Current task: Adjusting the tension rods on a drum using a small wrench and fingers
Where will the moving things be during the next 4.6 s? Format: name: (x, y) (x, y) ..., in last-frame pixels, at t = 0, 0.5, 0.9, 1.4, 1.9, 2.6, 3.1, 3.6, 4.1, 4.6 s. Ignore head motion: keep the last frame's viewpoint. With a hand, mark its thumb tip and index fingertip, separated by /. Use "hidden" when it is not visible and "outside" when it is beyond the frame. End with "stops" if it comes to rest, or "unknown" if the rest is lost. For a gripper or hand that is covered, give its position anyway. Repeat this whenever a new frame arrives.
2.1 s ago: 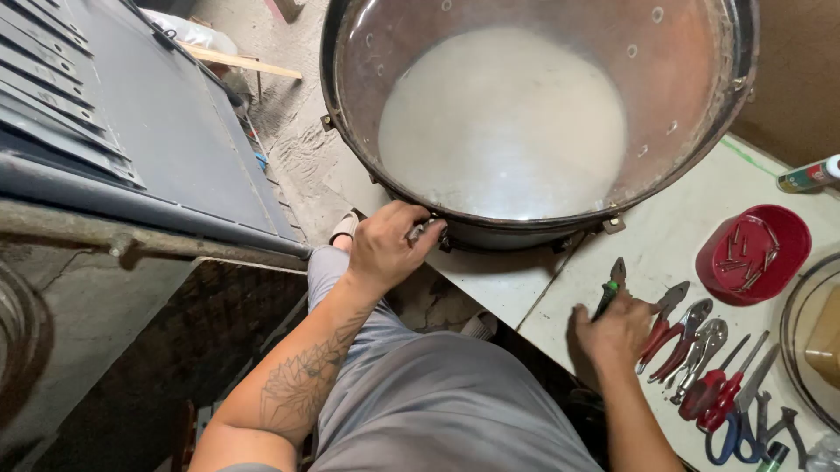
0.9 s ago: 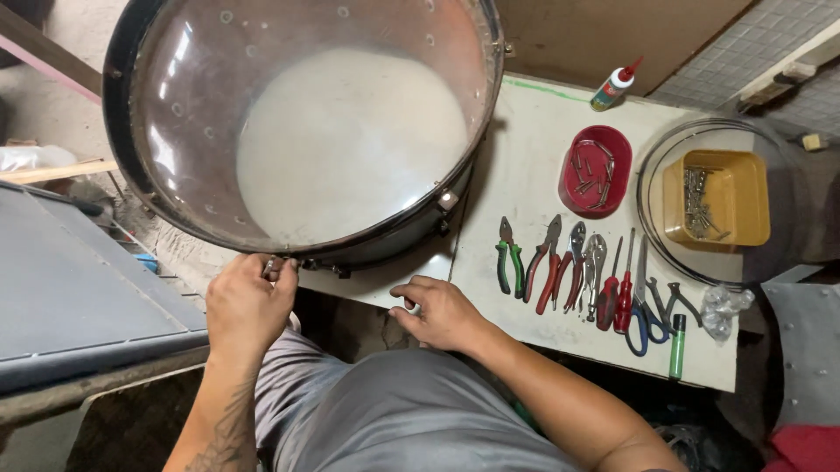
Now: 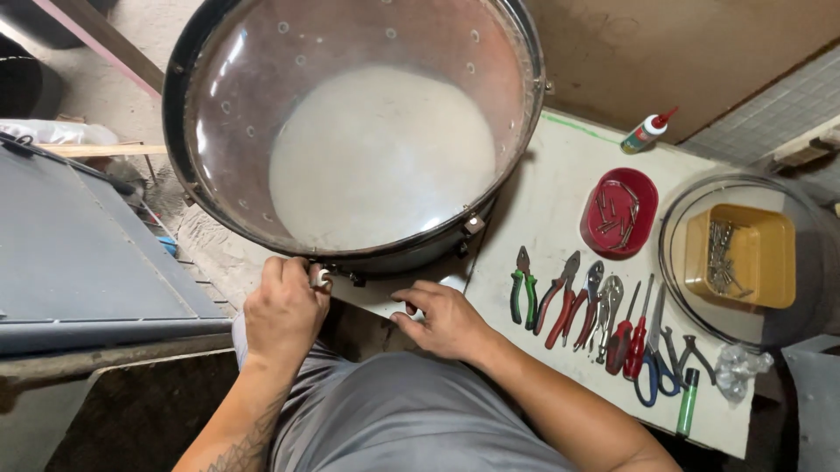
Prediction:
large black drum with clear head: (357, 125) (357, 125) (357, 125) (357, 125) (357, 125) (357, 125) (353, 117) (358, 122) (380, 153) (384, 159)
small silver wrench: (319, 277) (322, 305) (397, 312) (397, 314) hidden hidden hidden (210, 263) (276, 292) (307, 322)
left hand: (313, 272)/(304, 272) (335, 291)/(318, 290) (398, 319)/(394, 312) (393, 324)/(402, 306) (409, 328)/(403, 304) (325, 304)/(329, 299) (201, 222)/(186, 187) (232, 269)/(230, 247) (302, 296)/(294, 270) (316, 330)/(313, 317)
right hand: (395, 315)/(392, 297) (354, 312)/(353, 269) (548, 252)/(545, 251) (453, 298)/(452, 280) (555, 266)/(554, 262) (423, 283)/(428, 269) (448, 248)/(477, 220) (471, 229)/(485, 192) (501, 198)/(509, 181) (483, 288)/(483, 278)

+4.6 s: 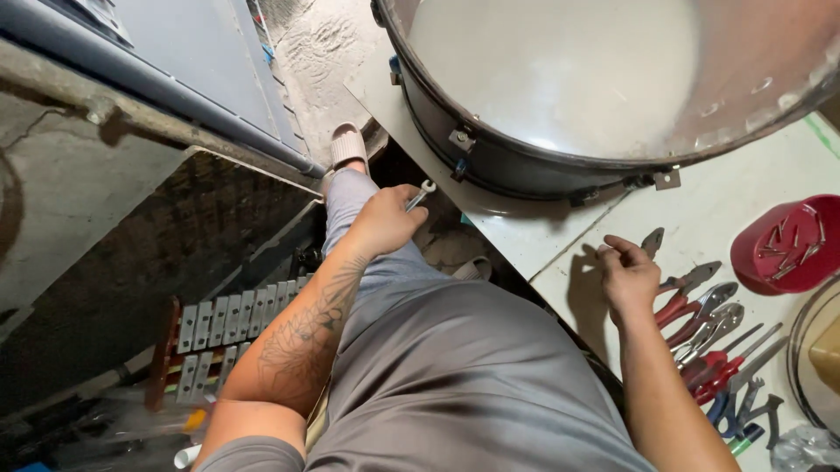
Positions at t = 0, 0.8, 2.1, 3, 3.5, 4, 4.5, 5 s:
small silver wrench: (417, 198) (452, 226) (306, 145) (383, 135) (430, 126) (428, 124) (450, 192) (410, 121)
left hand: (426, 211)/(423, 196) (457, 240)/(457, 221) (297, 158)/(311, 148) (379, 146)/(387, 129) (409, 121)/(422, 118) (415, 120)/(423, 115) (467, 177)/(463, 178) (426, 145)/(420, 141)
right hand: (604, 251)/(608, 240) (594, 298)/(599, 286) (466, 142)/(474, 152) (464, 144)/(465, 154) (468, 155)/(466, 168) (466, 155)/(463, 170) (478, 175)/(475, 185) (456, 146)/(462, 171)

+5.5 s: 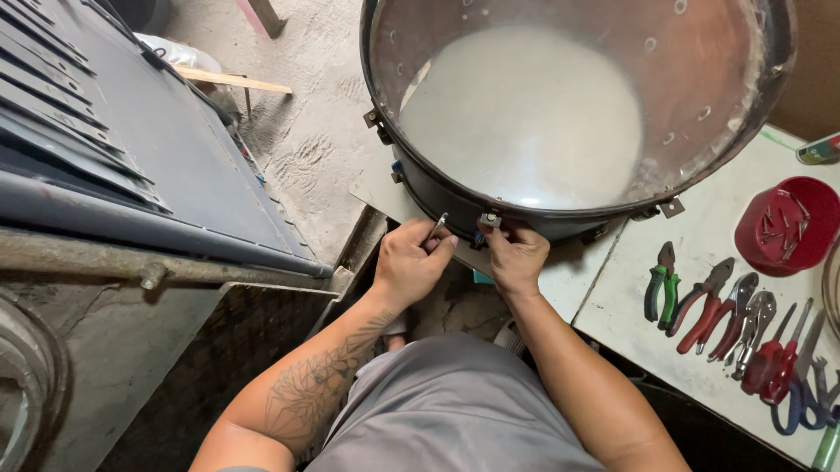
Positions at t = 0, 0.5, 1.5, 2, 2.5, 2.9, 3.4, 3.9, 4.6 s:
small silver wrench: (437, 227) (466, 220) (461, 217) (336, 200) (338, 207) (336, 220) (338, 226) (318, 268) (312, 276)
left hand: (452, 239)/(445, 237) (457, 225)/(456, 214) (471, 233)/(470, 233) (358, 205)/(359, 199) (353, 217)/(357, 218) (351, 234)/(354, 230) (353, 243)/(354, 240) (327, 282)/(322, 282) (318, 289)/(311, 288)
right hand: (481, 218)/(488, 232) (484, 223)/(492, 240) (491, 221)/(496, 233) (536, 257)/(535, 256) (529, 243)/(536, 250) (528, 248)/(541, 248) (520, 243)/(525, 247) (524, 249)/(526, 251) (525, 253)/(533, 251)

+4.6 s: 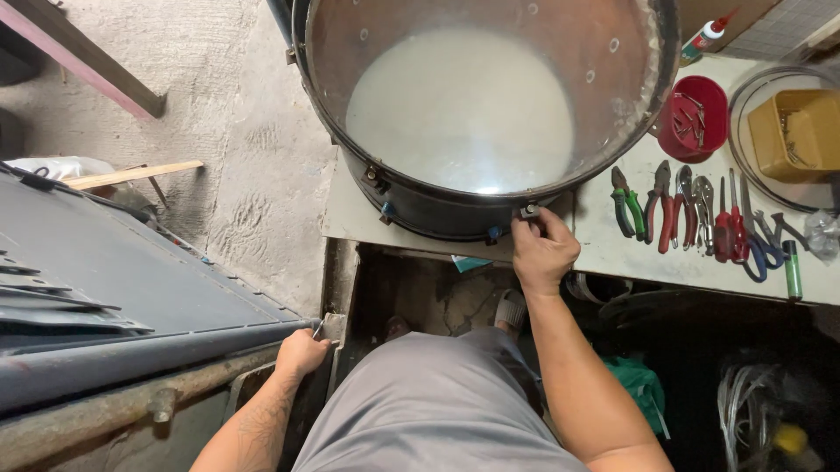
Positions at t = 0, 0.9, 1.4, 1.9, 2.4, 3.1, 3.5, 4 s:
small silver wrench: (318, 330) (318, 334) (320, 332) (325, 325) (365, 286) (321, 341) (330, 341) (329, 343)
left hand: (329, 340)/(320, 343) (326, 345)/(317, 349) (330, 343)/(320, 345) (334, 336)/(325, 340) (376, 294)/(373, 295) (327, 355)/(319, 357) (338, 350)/(328, 355) (337, 351)/(326, 357)

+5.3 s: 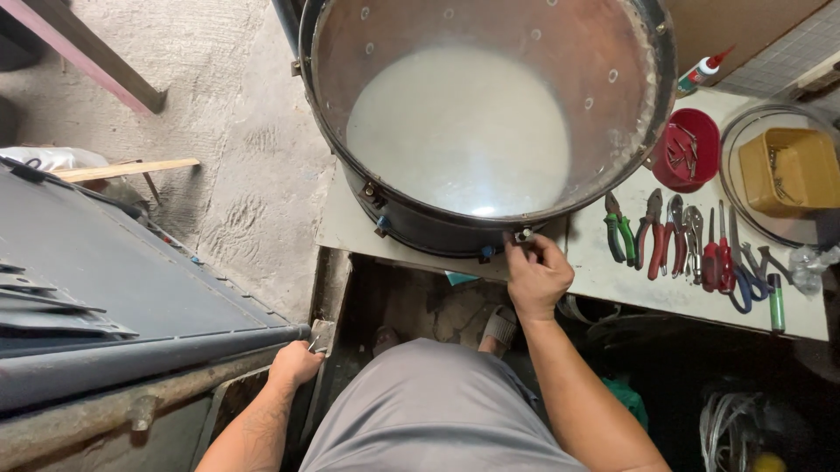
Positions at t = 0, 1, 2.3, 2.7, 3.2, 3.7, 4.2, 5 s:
small silver wrench: (314, 345) (537, 259) (567, 246) (572, 249) (582, 253) (579, 251) (576, 253) (566, 247)
left hand: (320, 356)/(310, 359) (537, 252)/(519, 245) (565, 223)/(543, 248) (566, 230)/(546, 230) (591, 227)/(553, 233) (574, 222)/(559, 220) (575, 222)/(557, 231) (571, 219)/(559, 219)
right hand: (513, 238)/(523, 242) (512, 252)/(511, 251) (520, 236)/(539, 254) (519, 240)/(532, 256) (525, 245)/(540, 256) (517, 246)/(535, 254) (525, 242)/(547, 251) (508, 249)/(513, 252)

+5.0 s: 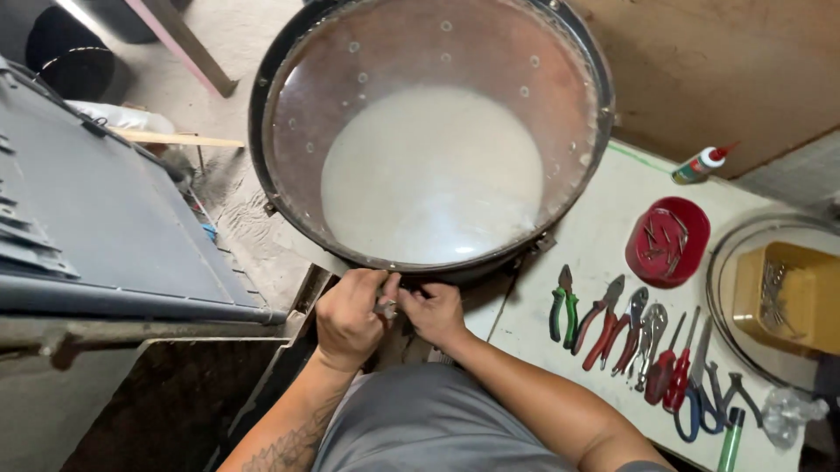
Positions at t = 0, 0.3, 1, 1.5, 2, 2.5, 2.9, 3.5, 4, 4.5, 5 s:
large black drum with clear head: (430, 134) (430, 134) (430, 134) (430, 134) (423, 145) (408, 143) (425, 146) stops
small silver wrench: (383, 304) (383, 311) (339, 302) (301, 291) (255, 225) (252, 218) (238, 204) (251, 199) (255, 205) (287, 257) (240, 205)
left hand: (397, 278)/(388, 275) (396, 281)/(388, 284) (354, 280)/(350, 280) (315, 281)/(312, 282) (271, 216)/(268, 204) (265, 209)/(266, 204) (237, 212)/(239, 199) (243, 200)/(259, 196) (248, 211)/(263, 198) (280, 242)/(301, 245) (229, 210)/(241, 200)
right hand: (402, 293)/(410, 297) (394, 294)/(408, 308) (457, 323)/(461, 308) (469, 318)/(473, 305) (432, 309)/(439, 310) (383, 318)/(397, 314) (361, 308)/(373, 302) (267, 237)/(282, 250) (276, 248)/(291, 262) (268, 267)/(282, 273) (287, 264)/(303, 264)

